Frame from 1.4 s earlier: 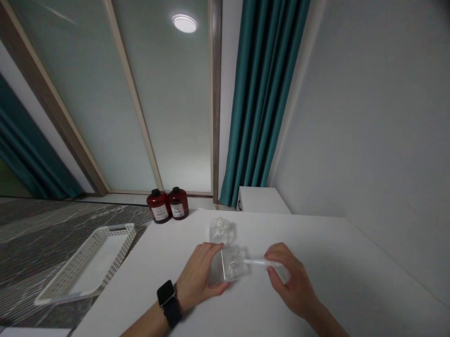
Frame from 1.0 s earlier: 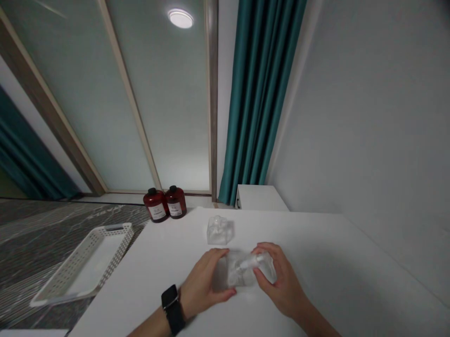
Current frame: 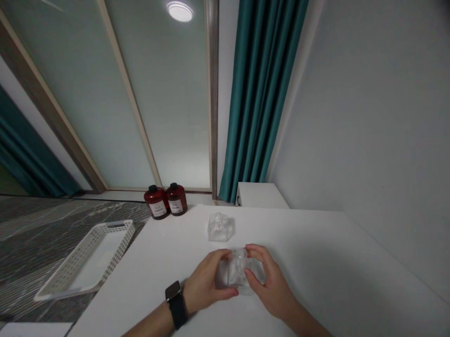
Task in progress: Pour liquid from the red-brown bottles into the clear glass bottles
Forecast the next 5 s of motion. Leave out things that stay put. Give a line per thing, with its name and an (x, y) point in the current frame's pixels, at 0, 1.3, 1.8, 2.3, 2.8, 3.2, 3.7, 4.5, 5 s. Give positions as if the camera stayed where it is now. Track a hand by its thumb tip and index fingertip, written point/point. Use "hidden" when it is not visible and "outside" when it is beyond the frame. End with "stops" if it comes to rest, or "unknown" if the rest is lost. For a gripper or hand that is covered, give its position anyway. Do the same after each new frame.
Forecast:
right hand: (248, 270)/(245, 249) (248, 272)/(247, 243) (246, 271)/(246, 242) (243, 273)/(246, 239) (242, 269)/(245, 239) (242, 268)/(243, 240) (243, 271)/(240, 243) (243, 269)/(243, 238) (244, 268)/(244, 237)

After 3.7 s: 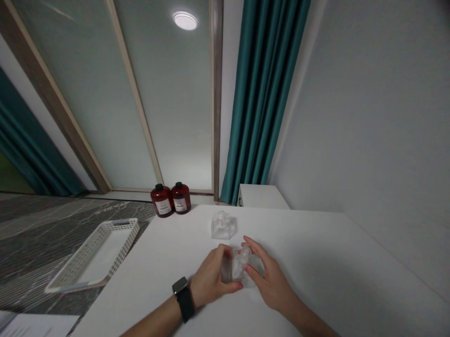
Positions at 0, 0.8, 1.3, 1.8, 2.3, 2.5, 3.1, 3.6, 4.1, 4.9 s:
clear square glass bottle: (237, 268) (237, 267) (237, 266) (246, 262) (236, 237) (214, 235) (180, 229) (186, 234) stops
white pump head with tube: (245, 256) (244, 256) (244, 255) (246, 250) (237, 226) (214, 223) (175, 218) (183, 224) stops
clear square glass bottle with pump: (224, 226) (224, 226) (224, 226) (224, 226) (211, 232) (190, 234) (155, 232) (161, 236) stops
left hand: (239, 288)/(234, 258) (236, 282)/(238, 250) (238, 282)/(236, 252) (217, 233)/(216, 212) (206, 240)/(210, 220) (186, 243)/(189, 220) (152, 241)/(151, 218) (150, 222)/(148, 207) (167, 218)/(166, 202) (159, 219)/(161, 202)
right hand: (246, 266)/(243, 239) (246, 264)/(245, 235) (246, 263)/(246, 234) (252, 272)/(250, 238) (237, 244)/(239, 228) (215, 241)/(215, 220) (174, 233)/(175, 219) (195, 219)/(193, 207) (187, 215)/(189, 198) (199, 211)/(193, 198)

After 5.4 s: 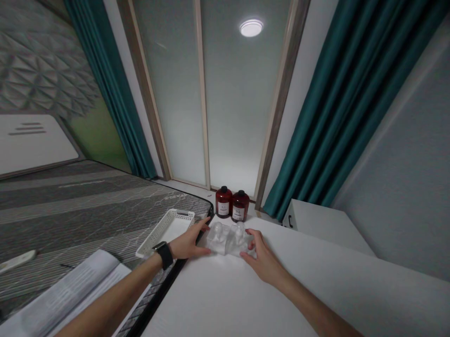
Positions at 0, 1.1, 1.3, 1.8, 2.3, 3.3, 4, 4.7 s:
clear square glass bottle: (239, 244) (236, 230) (235, 231) (237, 231) stops
white pump head with tube: (240, 231) (234, 221) stops
clear square glass bottle with pump: (217, 240) (217, 223) stops
left hand: (208, 253)/(210, 219) (211, 232)/(215, 218) (211, 231)/(215, 218) (207, 231)/(208, 212) (223, 233)/(225, 218) (301, 302)/(306, 299) (293, 297)/(298, 300) (295, 302)/(300, 309)
right hand: (244, 254)/(244, 232) (236, 236)/(240, 218) (236, 236)/(240, 218) (239, 237)/(245, 218) (261, 247)/(260, 229) (331, 312)/(319, 298) (340, 314)/(327, 300) (340, 320)/(323, 307)

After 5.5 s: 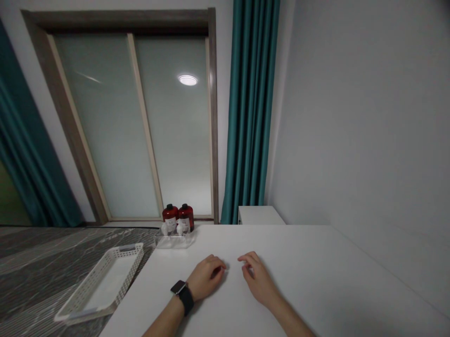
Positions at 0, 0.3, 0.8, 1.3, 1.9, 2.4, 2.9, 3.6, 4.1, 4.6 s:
clear square glass bottle: (184, 240) (184, 240) (184, 240) (184, 240) (184, 238) (199, 250) (201, 265) (209, 258) (206, 259) (189, 263)
white pump head with tube: (180, 229) (180, 229) (180, 229) (180, 229) (180, 229) (195, 242) (196, 252) (205, 242) (205, 245) (187, 246)
left hand: (221, 270)/(227, 272) (221, 272)/(228, 273) (217, 270)/(223, 266) (176, 236)/(177, 236) (155, 236)/(159, 237) (166, 234)/(169, 234) (199, 251)/(191, 252) (206, 261)/(201, 249) (203, 265)/(200, 251) (183, 264)/(185, 249)
right hand: (245, 267)/(237, 262) (245, 269)/(237, 262) (245, 272)/(236, 266) (231, 287)/(220, 280) (184, 242)/(186, 229) (201, 258)/(200, 248) (211, 264)/(206, 257) (219, 259)/(214, 251) (216, 262)/(213, 253) (206, 241)/(205, 234)

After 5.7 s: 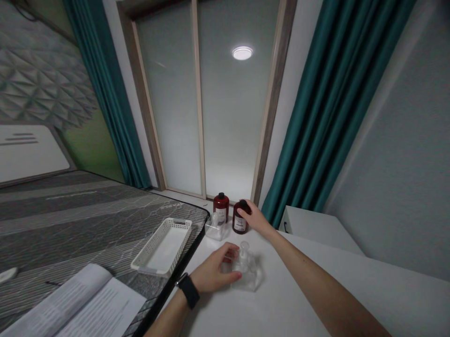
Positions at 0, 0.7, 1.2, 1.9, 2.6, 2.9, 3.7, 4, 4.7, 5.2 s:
clear square glass bottle: (245, 272) (252, 274) (282, 287) (299, 291) (305, 304) (313, 310) (315, 322) (314, 322) (317, 326) (315, 326)
white pump head with tube: (245, 253) (251, 258) (278, 268) (297, 271) (306, 283) (307, 278) (322, 314) (323, 314) (331, 314) (332, 312)
red-brown bottle with black cap: (241, 217) (292, 263) (339, 308) (347, 314) (357, 299) (382, 315) stops
left hand: (238, 277)/(240, 253) (249, 284)/(247, 260) (275, 295)/(272, 273) (296, 298)/(295, 270) (300, 312)/(302, 285) (301, 304)/(303, 276) outside/(331, 312) outside/(327, 316) (330, 329)/(318, 314) (328, 324)/(311, 266)
right hand: (238, 209)/(238, 202) (291, 256)/(288, 237) (342, 302)/(336, 272) (352, 307)/(345, 276) (364, 294)/(361, 267) outside/(409, 316) outside/(329, 299) outside/(328, 296) outside/(328, 300) outside/(325, 297)

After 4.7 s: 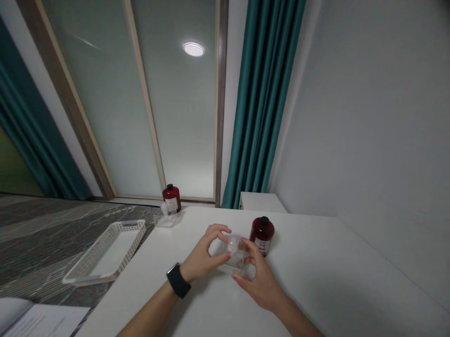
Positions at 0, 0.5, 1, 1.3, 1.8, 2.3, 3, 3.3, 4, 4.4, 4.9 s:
white pump head with tube: (233, 244) (232, 242) (235, 240) (231, 244) (234, 242) (234, 242) (231, 244) (230, 246) (230, 242) (214, 228) (212, 229)
left hand: (232, 253)/(227, 248) (229, 250)/(225, 220) (228, 252)/(225, 220) (228, 250)/(227, 222) (227, 246)/(227, 226) (230, 251)/(233, 233) (227, 250)/(226, 229) (226, 248)/(228, 226) (231, 250)/(229, 226) (218, 234)/(213, 214) (217, 232)/(214, 213)

